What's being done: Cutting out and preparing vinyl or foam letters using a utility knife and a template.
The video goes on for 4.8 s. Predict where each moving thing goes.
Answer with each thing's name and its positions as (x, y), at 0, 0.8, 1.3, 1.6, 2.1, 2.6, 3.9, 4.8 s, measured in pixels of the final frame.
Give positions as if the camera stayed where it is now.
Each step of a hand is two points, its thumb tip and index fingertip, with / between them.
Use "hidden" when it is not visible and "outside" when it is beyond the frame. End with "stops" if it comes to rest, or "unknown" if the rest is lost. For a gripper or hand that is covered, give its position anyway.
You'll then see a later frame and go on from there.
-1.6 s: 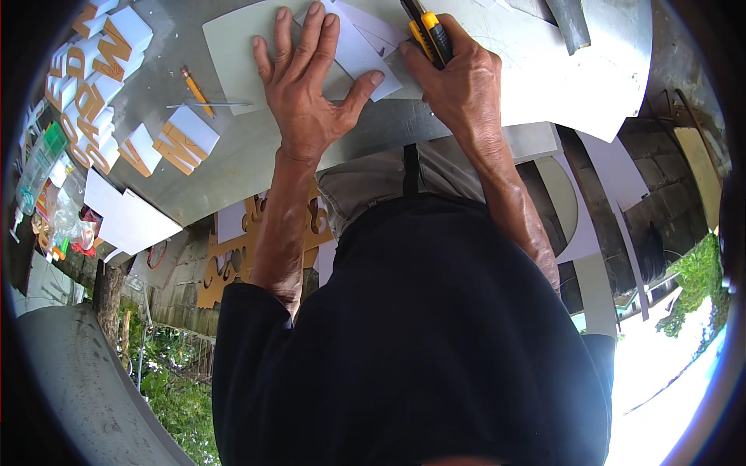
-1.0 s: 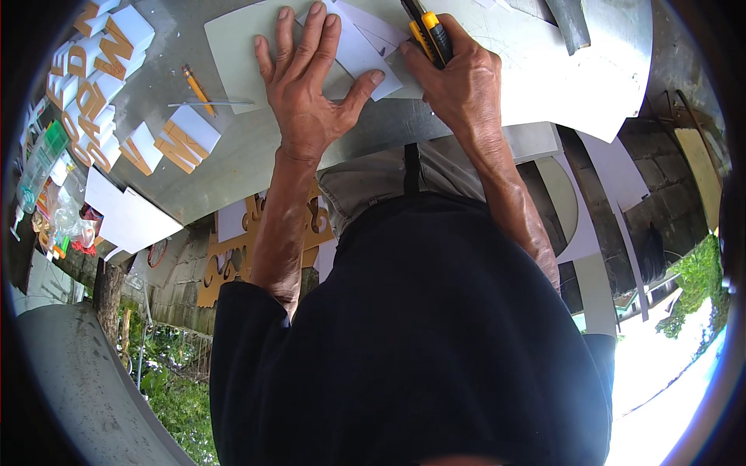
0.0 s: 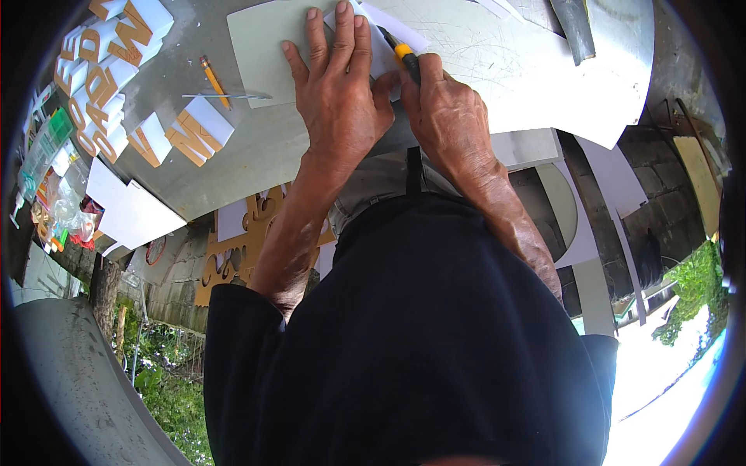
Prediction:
yellow and black utility knife: (407, 58) (406, 60) (403, 61) (403, 63) (405, 70) (411, 83) (403, 63) (408, 75)
right hand: (401, 82)/(425, 83) (404, 86)/(425, 87) (407, 91)/(424, 91) (407, 96)/(425, 96) (415, 103)/(425, 102) (425, 115)/(432, 112) (396, 85)/(420, 88) (420, 106)/(429, 107)

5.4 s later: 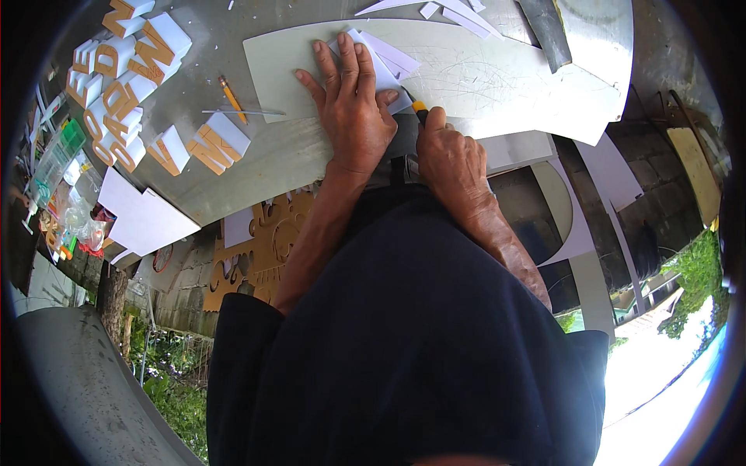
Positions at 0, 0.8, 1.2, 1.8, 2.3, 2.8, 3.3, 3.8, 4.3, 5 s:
yellow and black utility knife: (421, 112) (413, 51) (421, 39) (485, 21) outside (441, 40) stops
flat white V cutout: (392, 58) (387, 49) (376, 58) (388, 41) (322, 68) (351, 58) (402, 64) (435, 40) (428, 19) (276, 42)
white rectangular straightedge strip: (381, 75) (366, 103) stops
brown and white 3D letter V: (168, 153) (168, 153) (168, 153) (168, 153) (168, 153) (168, 153) (168, 153) (168, 153) (155, 169) (245, 69)
thin white offcut strip: hidden hidden hidden (406, 70) (461, 10) hidden hidden hidden hidden hidden
left hand: (388, 90)/(363, 45) (367, 74)/(367, 26) (354, 64)/(354, 43) (361, 63)/(359, 51) (321, 100)/(314, 87) (345, 90)/(346, 76) (396, 85)/(388, 84) (190, 115)/(149, 137) (163, 145)/(136, 157) (224, 73)/outside
right hand: (431, 136)/(438, 136) (413, 64)/(425, 42) (406, 59)/(411, 53) (434, 39)/(430, 20) outside (411, 68)/(400, 37) (424, 74)/(407, 73) (449, 50)/(430, 42) (451, 32)/(435, 20) (342, 96)/(287, 49)

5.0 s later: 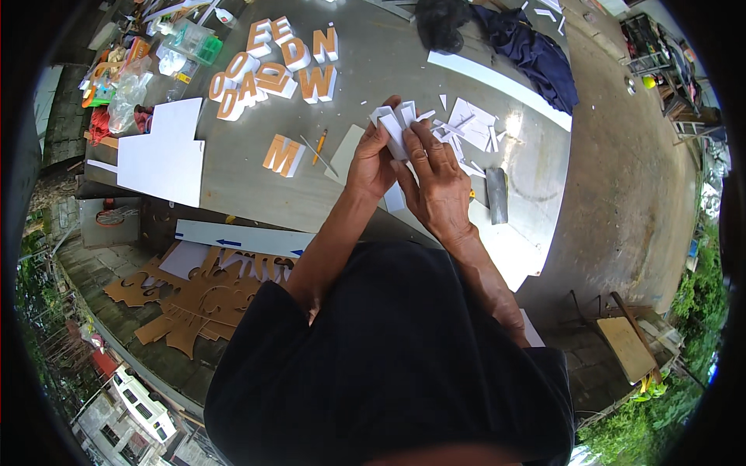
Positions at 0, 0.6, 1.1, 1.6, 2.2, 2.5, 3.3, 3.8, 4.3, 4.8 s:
flat white V cutout: (400, 130) (405, 167) (409, 171) (416, 172) hidden hidden hidden hidden hidden hidden
brown and white 3D letter V: (390, 128) (398, 165) (403, 170) (408, 172) (413, 172) (417, 171) (427, 174) (433, 186) (432, 201) (428, 205)
left hand: (377, 124)/(397, 100) (378, 151)/(407, 132) (384, 157)/(418, 149) (401, 156)/(421, 151) (437, 192)/(394, 121) (437, 194)/(404, 127) (435, 189)/(413, 135) (405, 180)/(414, 168) (407, 188)/(417, 178) (409, 189)/(419, 185)
right hand: (406, 162)/(411, 132) (410, 197)/(417, 153) (405, 205)/(420, 135) (414, 205)/(428, 141) (446, 196)/(442, 175) (446, 194)/(442, 175) (424, 203)/(448, 175) (462, 184)/(453, 176) (460, 194)/(444, 183) (455, 194)/(440, 187)

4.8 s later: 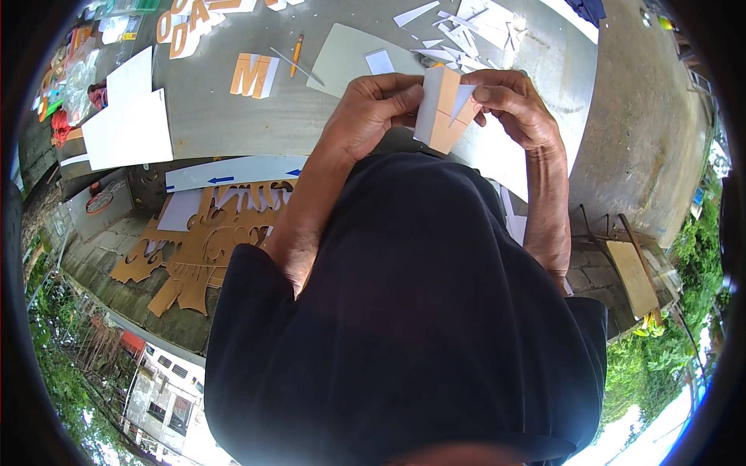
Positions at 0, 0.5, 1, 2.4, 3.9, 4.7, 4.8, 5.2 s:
brown and white 3D letter V: (445, 110) (422, 106) (421, 105) (424, 87) (418, 91) (407, 94) (405, 93) (428, 88)
left hand: (419, 90)/(430, 85) (419, 88)/(419, 76) (422, 120)/(412, 56) (416, 117)/(420, 61) (417, 79)/(405, 59) (399, 81)/(395, 70) (395, 81)/(393, 68) (421, 98)/(391, 46)
right hand: (481, 97)/(458, 87) (447, 82)/(438, 87) (445, 107)/(441, 72) (438, 112)/(455, 69) (434, 68)/(427, 76) (424, 71)/(422, 73) (420, 71)/(421, 72) (444, 72)/(436, 57)

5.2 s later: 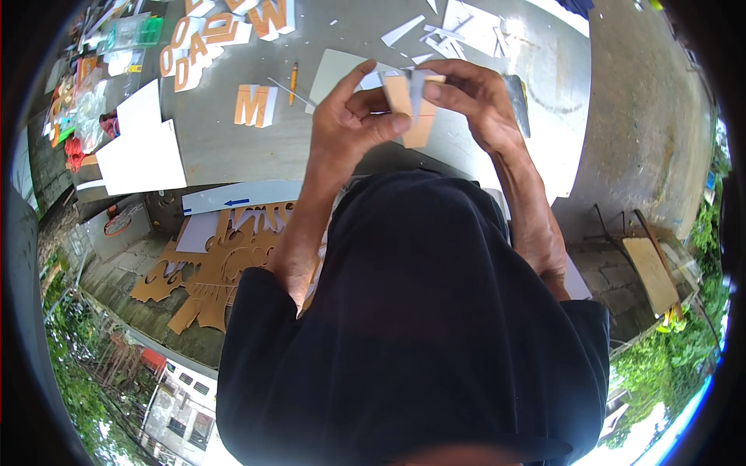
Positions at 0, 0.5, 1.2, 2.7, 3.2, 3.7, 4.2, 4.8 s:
brown and white 3D letter V: (414, 107) (429, 103) (427, 121) (408, 141) (410, 125) (402, 110) (405, 115) (396, 120)
left hand: (406, 119)/(376, 68) (392, 95)/(396, 70) (377, 98)/(395, 78) (361, 119)/(380, 98) (364, 149)/(378, 66) (420, 140)/(393, 77) (423, 137)/(402, 95) (411, 131)/(398, 99)
right hand: (425, 91)/(419, 75) (454, 77)/(433, 70) (446, 95)/(425, 83) (420, 153)/(416, 93) (421, 128)/(427, 77) (414, 121)/(426, 72) (415, 120)/(426, 74) (440, 90)/(425, 80)

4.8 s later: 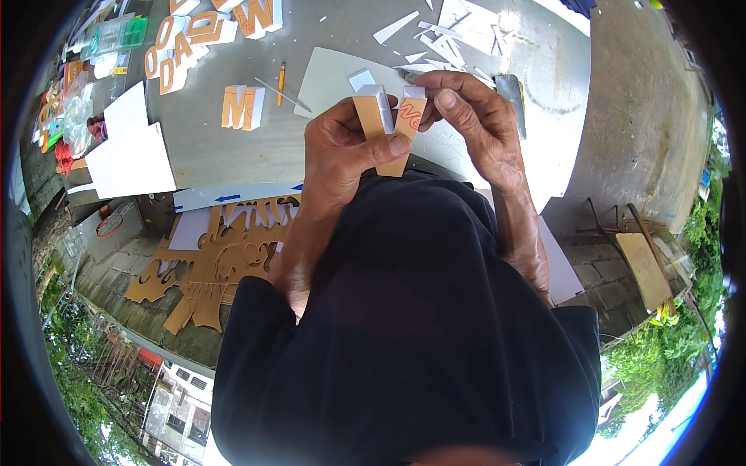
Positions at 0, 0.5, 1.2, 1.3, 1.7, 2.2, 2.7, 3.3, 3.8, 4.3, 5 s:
brown and white 3D letter V: (389, 128) (403, 113) (430, 121) (427, 122) (416, 127) (400, 145) (398, 151) (396, 148) (402, 128) (393, 113) (374, 100)
left hand: (405, 141)/(392, 104) (424, 139)/(392, 94) (387, 116)/(402, 100) (384, 115)/(400, 100) (376, 121)/(391, 101) (360, 121)/(380, 99) (355, 124)/(378, 108) (347, 111)/(381, 82) (405, 148)/(394, 94) (393, 109)/(394, 101) (358, 98)/(368, 76)
right hand: (437, 99)/(420, 86) (426, 119)/(424, 85) (467, 99)/(435, 88) (463, 98)/(434, 89) (438, 106)/(427, 91) (413, 143)/(417, 106) (408, 155)/(414, 112) (409, 144)/(414, 109) (415, 120)/(419, 93) (402, 87)/(406, 94) (421, 127)/(407, 128)

